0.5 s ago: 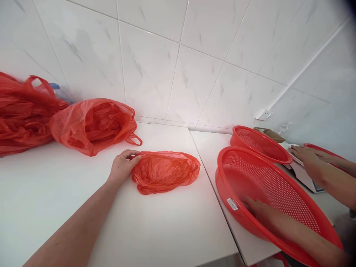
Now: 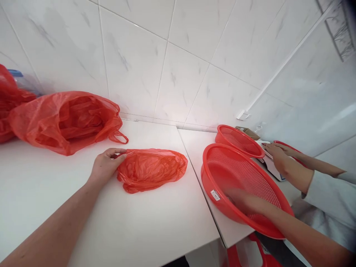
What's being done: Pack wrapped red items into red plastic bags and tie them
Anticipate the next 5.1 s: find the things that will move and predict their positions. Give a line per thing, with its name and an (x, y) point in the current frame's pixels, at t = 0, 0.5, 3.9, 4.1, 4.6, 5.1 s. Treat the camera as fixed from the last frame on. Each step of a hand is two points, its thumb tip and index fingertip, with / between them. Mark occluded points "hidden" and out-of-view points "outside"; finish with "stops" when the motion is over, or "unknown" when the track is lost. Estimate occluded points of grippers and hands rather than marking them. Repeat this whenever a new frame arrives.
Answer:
handful of red wrapped candies: hidden (230, 180) (150, 164) stops
handful of red and white wrapped candies: hidden hidden (232, 163) (172, 162) (153, 166) (153, 166)
left hand: (127, 156)/(126, 152) (126, 156)/(127, 152) (126, 158)/(127, 153) (126, 159)/(126, 153) (126, 161)/(126, 154) (126, 168)/(117, 155)

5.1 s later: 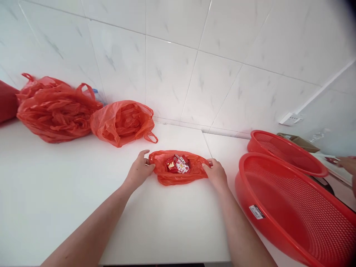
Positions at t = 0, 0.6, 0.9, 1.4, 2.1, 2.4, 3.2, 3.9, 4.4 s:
small red plastic bag: (179, 168) (191, 143) (186, 149) (187, 143) (182, 156) (181, 157) (178, 166) (179, 168) (178, 169)
left hand: (156, 162)/(150, 150) (163, 92)/(157, 80) (155, 102)/(151, 93) (149, 99)/(144, 84) (178, 148)/(176, 143) (170, 143)/(172, 142) (177, 152)/(174, 145) (172, 149)/(171, 151) (178, 151)/(175, 153)
right hand: (204, 165)/(206, 163) (232, 137)/(231, 131) (228, 140)/(223, 138) (240, 113)/(241, 106) (198, 143)/(196, 142) (203, 136)/(201, 138) (182, 145)/(179, 147) (189, 145)/(181, 150) (184, 153)/(182, 155)

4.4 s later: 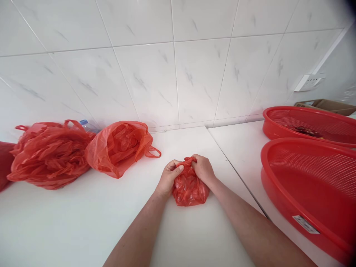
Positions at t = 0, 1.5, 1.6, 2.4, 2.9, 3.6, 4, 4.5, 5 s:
small red plastic bag: (190, 185) (189, 166) (188, 167) (186, 169) (185, 176) (185, 175) (184, 173) (182, 172) (181, 179)
left hand: (182, 166)/(181, 169) (158, 159)/(156, 160) (157, 159)/(156, 158) (171, 160)/(174, 159) (169, 158)/(172, 159) (174, 162)/(174, 164) (173, 162)/(173, 165) (176, 164)/(174, 166) (173, 162)/(172, 166)
right hand: (192, 163)/(190, 166) (211, 150)/(210, 148) (211, 148)/(212, 146) (201, 150)/(200, 152) (192, 157)/(193, 163) (192, 157)/(191, 158) (192, 156)/(189, 157) (192, 157)/(189, 151) (184, 165)/(183, 168)

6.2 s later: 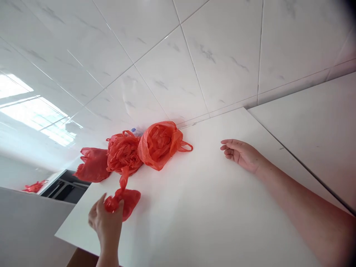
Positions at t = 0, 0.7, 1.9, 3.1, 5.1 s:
small red plastic bag: (125, 202) (107, 212) stops
small red plastic bag: hidden (175, 138) (209, 144) (202, 154) (207, 164)
left hand: (124, 198)/(111, 194) (175, 143)/(175, 141) (179, 141)/(179, 139) (191, 154)/(188, 155) (202, 179)/(199, 170)
right hand: (226, 144)/(223, 143) (224, 145)/(220, 144) (233, 149)/(229, 143) (217, 157)/(206, 151) (222, 169)/(228, 178)

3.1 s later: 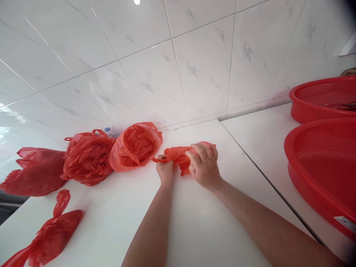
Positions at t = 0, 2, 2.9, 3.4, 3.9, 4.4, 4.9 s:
small red plastic bag: (184, 157) (187, 166) (193, 183) (197, 176) (194, 179) stops
left hand: (173, 158)/(169, 159) (182, 181)/(180, 172) (195, 211)/(196, 206) (184, 186)/(186, 173) (196, 210)/(197, 207) (186, 183)/(190, 180) (164, 175)/(158, 169)
right hand: (197, 159)/(188, 154) (200, 172)/(205, 179) (206, 166)/(198, 153) (222, 180)/(214, 174) (200, 178)/(195, 165) (214, 181)/(202, 176) (287, 203)/(274, 185)

